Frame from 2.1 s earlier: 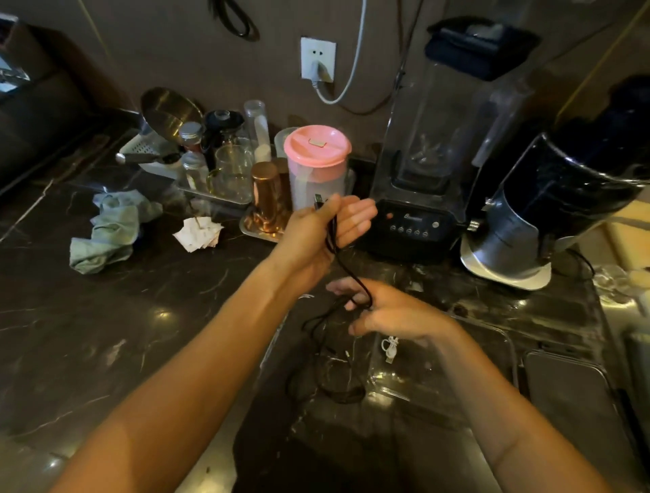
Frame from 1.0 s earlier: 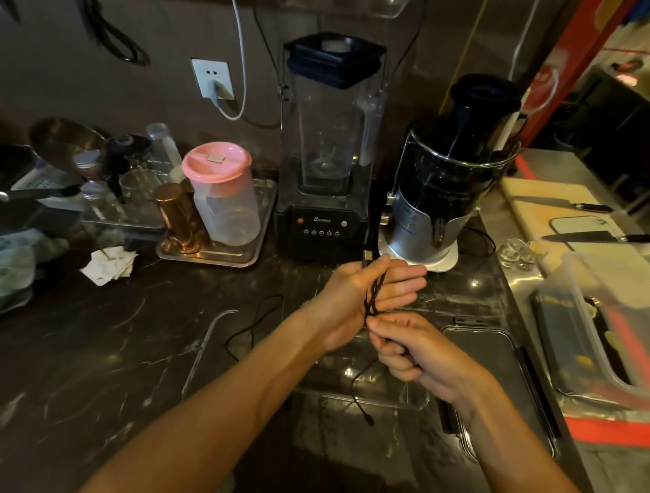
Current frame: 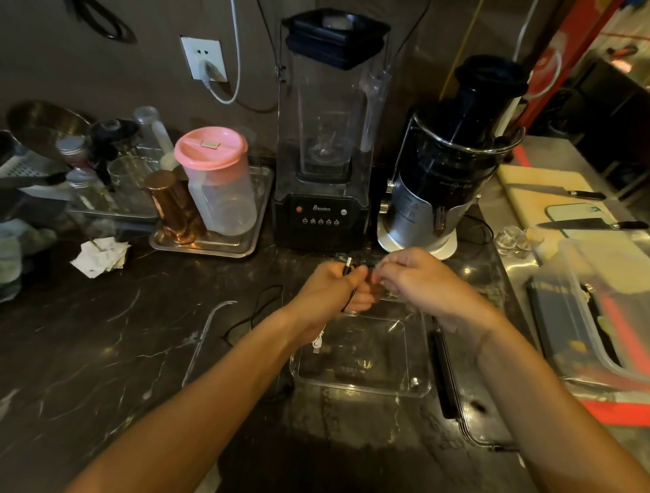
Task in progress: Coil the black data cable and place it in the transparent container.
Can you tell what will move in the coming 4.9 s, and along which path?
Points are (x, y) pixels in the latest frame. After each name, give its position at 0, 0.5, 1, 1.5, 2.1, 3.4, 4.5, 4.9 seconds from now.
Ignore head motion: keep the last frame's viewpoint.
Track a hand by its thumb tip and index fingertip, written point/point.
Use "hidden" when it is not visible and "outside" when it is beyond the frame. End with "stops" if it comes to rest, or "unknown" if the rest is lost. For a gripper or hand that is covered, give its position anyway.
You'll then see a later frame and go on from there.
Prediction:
black data cable: (352, 288) (351, 297) (366, 315) (357, 301) (356, 325) (357, 301) (370, 336) (368, 340)
left hand: (365, 269)/(378, 283) (357, 259)/(376, 264) (362, 265)/(354, 281) (355, 260)/(361, 285) (347, 270)/(362, 294) (346, 271)/(352, 299) (366, 347)/(357, 352) (364, 348)/(354, 362)
right hand: (376, 266)/(372, 285) (369, 313)/(376, 341) (375, 301)/(368, 314) (369, 297)/(369, 312) (359, 302)/(348, 314) (364, 293)/(369, 310) (367, 329)/(383, 337) (365, 331)/(374, 344)

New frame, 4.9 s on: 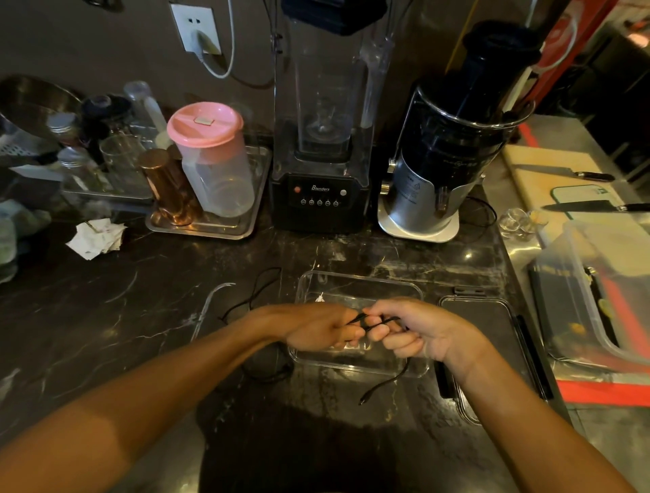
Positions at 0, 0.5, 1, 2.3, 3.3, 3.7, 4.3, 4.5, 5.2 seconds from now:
black data cable: (366, 321) (364, 319) (388, 336) (360, 306) (359, 298) (378, 311) (372, 283) (366, 285) (380, 324)
left hand: (362, 328)/(351, 342) (355, 320)/(351, 337) (385, 337)/(374, 355) (354, 302)/(350, 307) (353, 294)/(351, 299) (373, 308)/(373, 313) (363, 286)/(362, 288) (361, 285)/(358, 286) (381, 323)/(387, 319)
right hand: (363, 312)/(372, 324) (375, 304)/(391, 324) (364, 304)/(370, 309) (363, 311)/(377, 326) (362, 307)/(369, 329) (377, 292)/(375, 298) (375, 294)/(367, 310) (366, 304)/(363, 320) (394, 294)/(377, 296)

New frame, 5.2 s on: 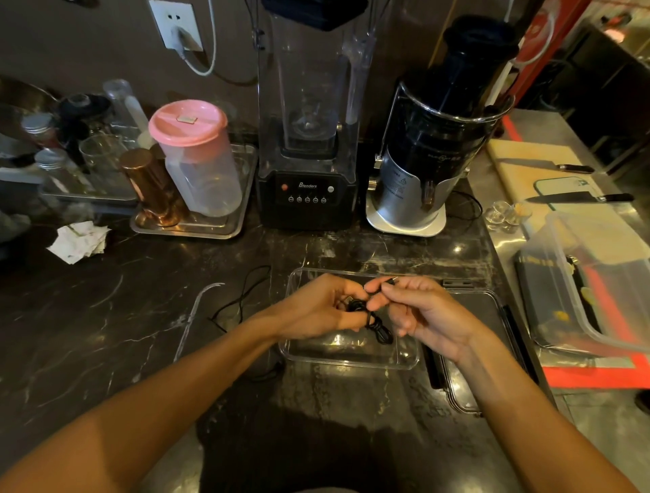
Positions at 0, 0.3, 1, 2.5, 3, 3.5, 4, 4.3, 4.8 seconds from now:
black data cable: (369, 318) (373, 299) (361, 270) (357, 265) (357, 270) (357, 271) (355, 270) (355, 277) (352, 271)
left hand: (370, 317)/(376, 313) (364, 301)/(369, 297) (355, 278)/(357, 265) (356, 257)/(358, 268) (353, 266)/(360, 269) (355, 276)/(356, 272) (358, 279)/(354, 267) (349, 277)/(355, 271) (352, 278)/(349, 270)
right hand: (382, 288)/(365, 290) (378, 288)/(372, 299) (367, 284)/(357, 284) (368, 278)/(349, 287) (363, 272)/(353, 289) (360, 277)/(351, 292) (363, 272)/(356, 293) (358, 276)/(347, 291) (359, 275)/(349, 288)

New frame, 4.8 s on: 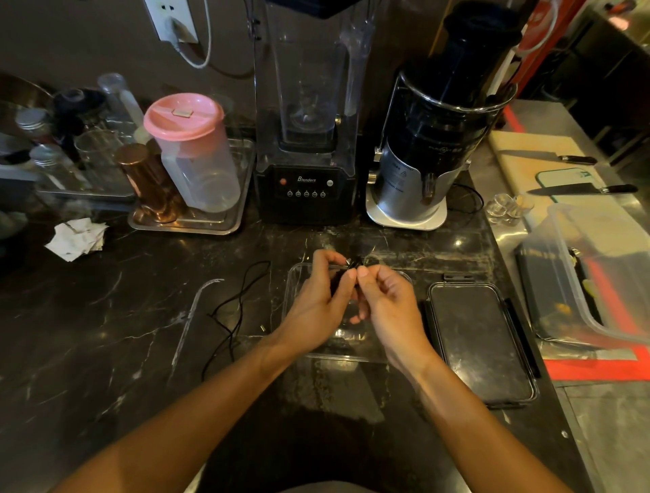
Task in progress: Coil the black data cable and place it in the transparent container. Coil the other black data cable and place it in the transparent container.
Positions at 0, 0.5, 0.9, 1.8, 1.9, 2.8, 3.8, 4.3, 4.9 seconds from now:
black data cable: (351, 265) (350, 278) (353, 278) (364, 300) (359, 296) (320, 298) stops
left hand: (352, 273)/(349, 265) (353, 274)/(351, 275) (359, 273)/(358, 274) (361, 297)/(362, 300) (354, 293)/(354, 296) (315, 314)/(329, 308) (318, 313)/(330, 312) (270, 299)/(276, 294) (270, 323)/(266, 336)
right hand: (359, 270)/(349, 282) (358, 272)/(347, 286) (364, 270)/(355, 276) (364, 290)/(376, 293) (359, 284)/(365, 289) (323, 300)/(321, 301) (322, 300)/(324, 300) (330, 294)/(327, 295) (282, 307)/(281, 309)

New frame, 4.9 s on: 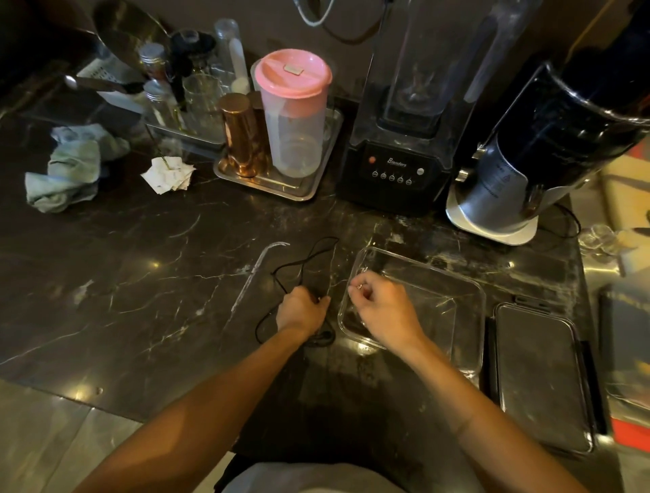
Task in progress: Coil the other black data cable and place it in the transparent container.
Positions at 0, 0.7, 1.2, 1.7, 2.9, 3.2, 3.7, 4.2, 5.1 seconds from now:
black data cable: (302, 290) (354, 306) (478, 344) (495, 332) (524, 305) (492, 303) (500, 329) (513, 338) (543, 333)
left hand: (329, 297)/(322, 309) (372, 245)/(382, 254) (490, 289)/(506, 314) (495, 256)/(530, 270) (494, 299)/(499, 326) (476, 264)/(495, 280) (496, 280)/(511, 296) (538, 304)/(564, 320) (532, 318)/(535, 330)
right hand: (350, 286)/(348, 287) (368, 285)/(352, 313) (444, 336)/(457, 371) (471, 345)/(463, 376) (520, 287)/(535, 310) (490, 301)/(484, 326) (491, 335)/(489, 362) (496, 347)/(514, 360) (529, 299)/(528, 319)

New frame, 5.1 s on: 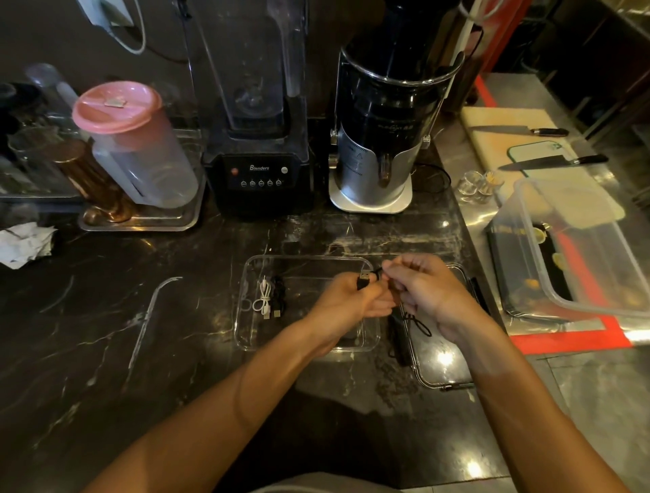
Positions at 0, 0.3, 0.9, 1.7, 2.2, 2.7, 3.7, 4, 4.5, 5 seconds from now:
black data cable: (387, 292) (396, 296) (389, 292) (377, 295) (398, 295) (383, 294) (387, 306) (401, 302) (422, 284) (400, 282)
left hand: (388, 280)/(398, 289) (389, 275)/(403, 285) (387, 284)/(403, 299) (385, 263)/(402, 281) (402, 261)/(415, 266) (388, 260)/(406, 263) (403, 272)/(420, 282) (420, 272)/(434, 279) (423, 255)/(442, 270) (401, 246)/(423, 252)
right hand: (382, 263)/(383, 282) (399, 262)/(399, 278) (383, 261)/(389, 280) (390, 275)/(379, 288) (407, 283)/(402, 315) (390, 302)/(394, 334) (397, 282)/(397, 296) (413, 250)/(425, 268) (435, 272)/(427, 289) (413, 306)/(423, 340)

